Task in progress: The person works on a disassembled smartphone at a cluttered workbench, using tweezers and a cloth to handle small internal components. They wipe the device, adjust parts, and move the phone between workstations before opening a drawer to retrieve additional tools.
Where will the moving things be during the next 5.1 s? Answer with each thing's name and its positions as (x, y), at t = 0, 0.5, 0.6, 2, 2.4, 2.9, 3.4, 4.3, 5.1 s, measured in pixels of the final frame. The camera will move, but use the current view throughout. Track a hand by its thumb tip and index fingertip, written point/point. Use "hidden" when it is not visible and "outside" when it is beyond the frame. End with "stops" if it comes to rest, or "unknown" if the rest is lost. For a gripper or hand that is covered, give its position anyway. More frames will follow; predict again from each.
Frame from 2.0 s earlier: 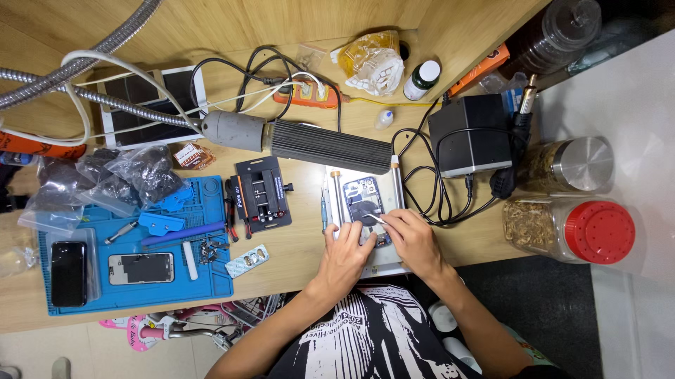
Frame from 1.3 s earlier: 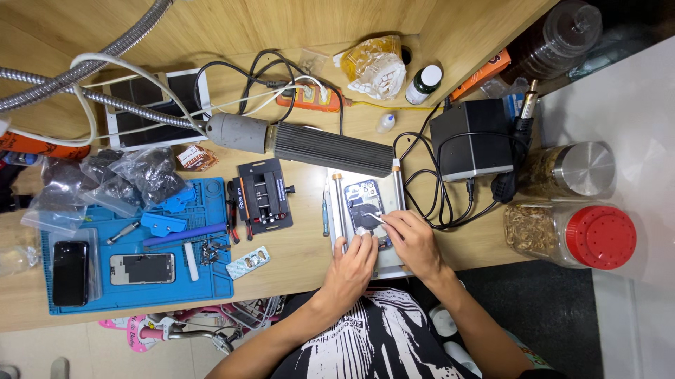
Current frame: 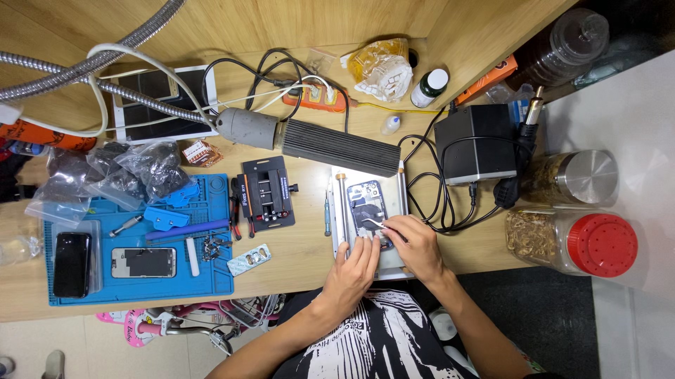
thin metal hand tool: (382, 226) (384, 224) (386, 224) outside outside outside outside hidden (411, 237)
gray cloth: hidden hidden hidden outside outside outside outside (382, 256) (385, 258)
left hand: (365, 269)/(373, 237) (365, 262)/(373, 241) (369, 257)/(373, 240) outside outside outside outside (379, 275)/(385, 254) (379, 275)/(383, 255)
right hand: (386, 231)/(386, 221) (389, 230)/(390, 223) (391, 230)/(392, 222) outside outside outside outside (392, 261)/(396, 239) (410, 242)/(410, 229)

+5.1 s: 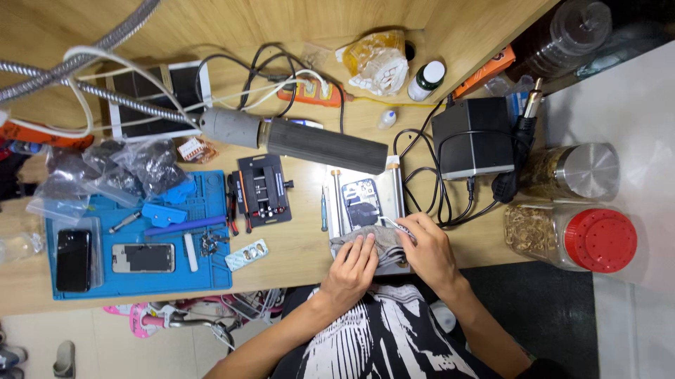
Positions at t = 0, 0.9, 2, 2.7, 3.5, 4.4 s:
thin metal hand tool: (399, 226) (389, 218) (379, 223) (374, 222) (379, 221) (372, 223)
right hand: (398, 231)/(398, 218) (389, 223)/(388, 210) (386, 228)/(383, 220) (383, 228)/(379, 218) (382, 224)/(381, 215) (382, 230)/(380, 224)

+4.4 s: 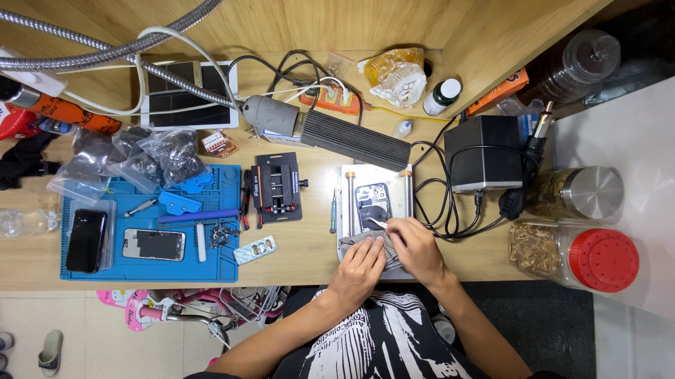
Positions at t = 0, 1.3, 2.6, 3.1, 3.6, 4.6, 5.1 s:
right hand: (392, 233)/(391, 227) (390, 230)/(392, 222) (392, 226)/(394, 218) (396, 225)/(399, 218) (393, 224)/(395, 216) (391, 227)/(391, 220) (394, 221)/(395, 212)

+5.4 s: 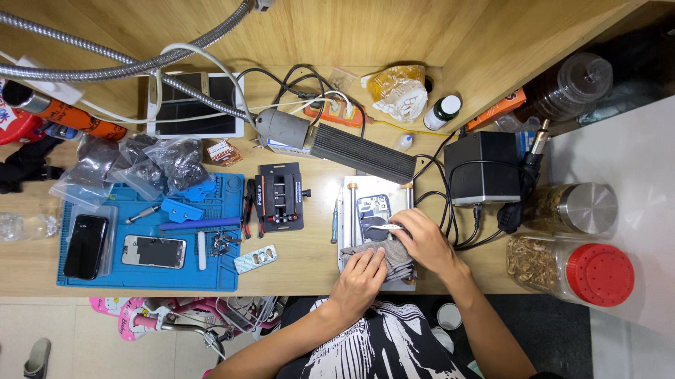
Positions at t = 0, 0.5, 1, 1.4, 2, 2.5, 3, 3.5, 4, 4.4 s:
right hand: (393, 229)/(394, 220) (393, 235)/(391, 224) (392, 236)/(389, 227) (392, 238)/(391, 228) (391, 241)/(393, 234) stops

